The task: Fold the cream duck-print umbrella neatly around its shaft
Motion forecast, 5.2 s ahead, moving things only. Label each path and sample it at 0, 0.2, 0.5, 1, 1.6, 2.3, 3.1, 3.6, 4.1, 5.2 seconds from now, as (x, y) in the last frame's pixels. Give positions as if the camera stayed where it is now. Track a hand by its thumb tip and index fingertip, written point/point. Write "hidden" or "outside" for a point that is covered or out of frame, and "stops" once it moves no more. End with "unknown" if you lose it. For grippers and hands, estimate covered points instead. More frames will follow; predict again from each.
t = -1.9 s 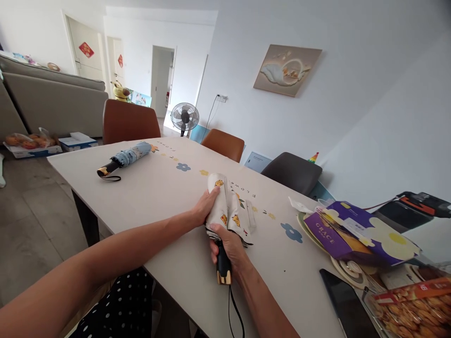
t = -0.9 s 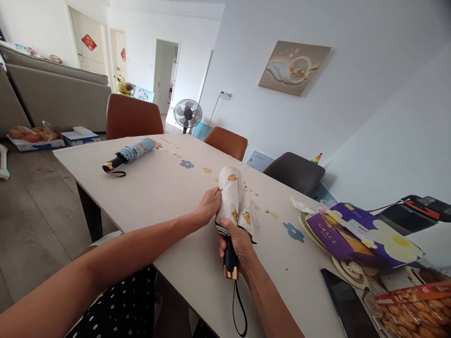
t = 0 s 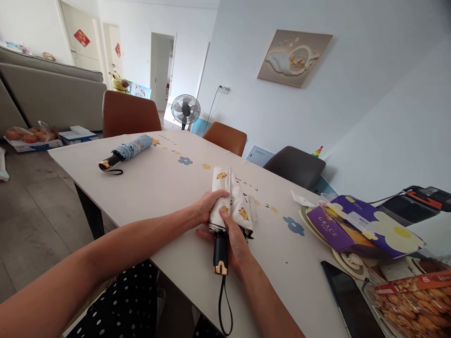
cream duck-print umbrella: (225, 212) (227, 212) (229, 212) (224, 210) (232, 214) (235, 213) (222, 207) (225, 209) (223, 209) (228, 211)
left hand: (230, 195)/(230, 196) (231, 194)/(232, 197) (236, 198)/(234, 197) (226, 193)/(224, 194) (244, 197)/(255, 200) (257, 190)/(261, 191) (175, 197)/(183, 196) (219, 209)/(218, 199) (197, 209)/(192, 210) (211, 203)/(210, 206)
right hand: (220, 208)/(221, 203) (216, 210)/(213, 210) (213, 215)/(216, 221) (214, 212)/(212, 207) (213, 215)/(214, 221) (218, 211)/(218, 221) (226, 206)/(220, 217) (229, 205)/(217, 217) stops

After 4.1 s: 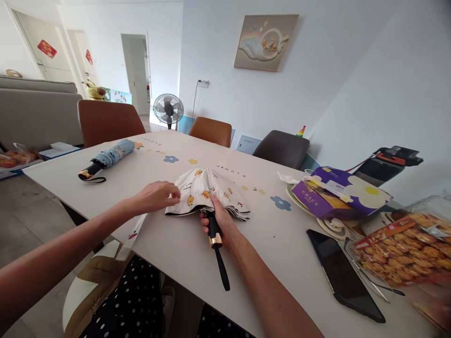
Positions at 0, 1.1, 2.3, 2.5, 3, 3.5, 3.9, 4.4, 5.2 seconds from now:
cream duck-print umbrella: (208, 197) (211, 198) (211, 193) (208, 193) (203, 195) (221, 190) (214, 192) (210, 193) (211, 204)
left hand: (182, 201)/(179, 203) (193, 192)/(193, 196) unknown
right hand: (212, 194)/(204, 206) (210, 193)/(203, 207) (206, 201)/(208, 214) (207, 199)/(209, 216) (203, 201)/(206, 218) (210, 198)/(211, 210) (204, 204)/(206, 219) (198, 203)/(196, 205) (198, 205)/(199, 211)

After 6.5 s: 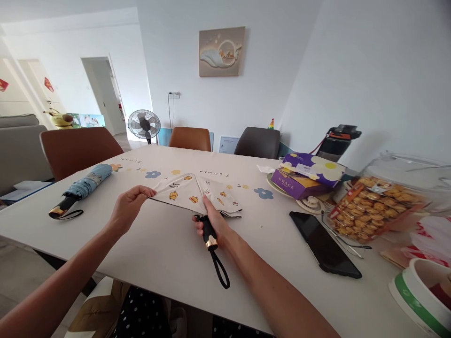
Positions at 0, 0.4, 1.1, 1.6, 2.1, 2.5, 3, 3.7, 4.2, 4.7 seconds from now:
cream duck-print umbrella: (199, 199) (196, 202) (198, 204) (201, 205) (201, 199) (200, 198) (190, 211) (196, 213) (201, 205) (205, 197)
left hand: (147, 196)/(150, 197) (149, 203)/(158, 204) unknown
right hand: (203, 195)/(196, 209) (196, 202)/(196, 213) (191, 208)/(191, 221) (193, 208)/(192, 220) (193, 206)/(191, 216) (191, 205)/(191, 208) (181, 216)/(179, 221) (182, 215)/(182, 222) (186, 210)/(185, 217) (205, 194)/(200, 207)

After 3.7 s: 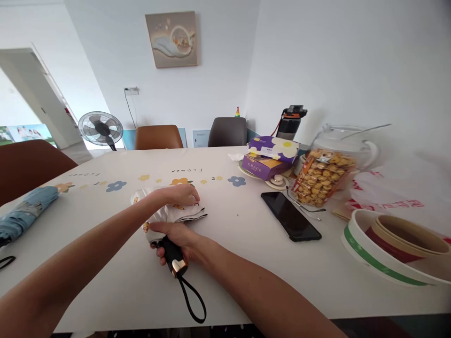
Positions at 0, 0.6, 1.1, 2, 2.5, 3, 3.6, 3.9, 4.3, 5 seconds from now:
cream duck-print umbrella: (166, 220) (169, 210) (174, 200) (172, 206) (173, 205) (171, 201) (167, 207) (166, 205) (161, 219) (164, 218)
right hand: (148, 227)/(151, 235) (153, 220)/(155, 228) (172, 197)/(170, 211) (160, 222)/(167, 224) (157, 221)/(164, 226) (159, 213)/(165, 222) (156, 220)/(160, 228) (154, 220)/(158, 223) (146, 239)/(154, 242) (146, 229)/(151, 229)

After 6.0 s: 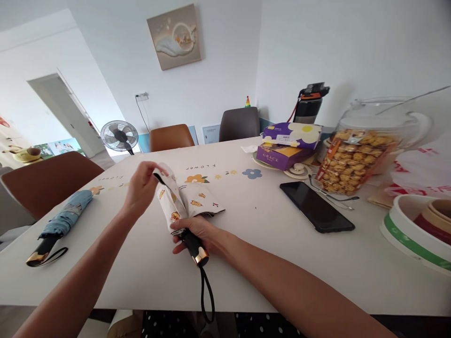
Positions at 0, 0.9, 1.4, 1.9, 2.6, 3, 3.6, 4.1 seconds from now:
cream duck-print umbrella: (180, 208) (184, 206) (184, 209) (185, 208) (186, 201) (183, 202) (176, 210) (178, 218)
left hand: (162, 174)/(164, 168) (135, 221)/(137, 224) unknown
right hand: (171, 226)/(174, 228) (177, 218)/(183, 218) (172, 225)/(179, 222) (174, 220)/(179, 220) (178, 214)/(181, 217) (174, 215)/(177, 219) (167, 227)/(173, 227) (166, 233)/(171, 234)

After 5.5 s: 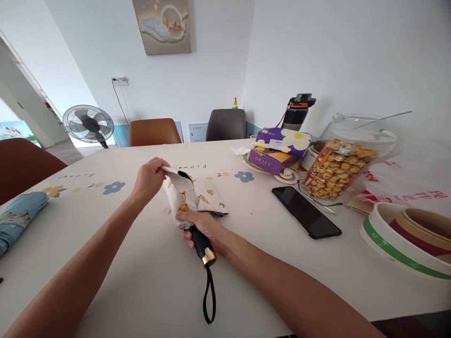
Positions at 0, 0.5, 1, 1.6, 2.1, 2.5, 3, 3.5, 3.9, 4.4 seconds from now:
cream duck-print umbrella: (190, 205) (196, 199) (194, 197) (195, 197) (197, 199) (196, 198) (190, 199) stops
left hand: (162, 173)/(170, 172) (158, 174)/(158, 177) (156, 182)/(161, 185) (162, 184)/(167, 185) (193, 182)/(190, 178) (192, 182)/(184, 183) (185, 175)/(187, 180) (186, 177)/(193, 181) (186, 177)/(191, 184) (186, 176)/(191, 177)
right hand: (176, 216)/(180, 218) (198, 188)/(187, 206) (187, 203)/(191, 208) (187, 206)/(192, 210) (187, 205)/(190, 209) (183, 209)/(186, 213) (180, 212)/(184, 220) (181, 207)/(184, 215) stops

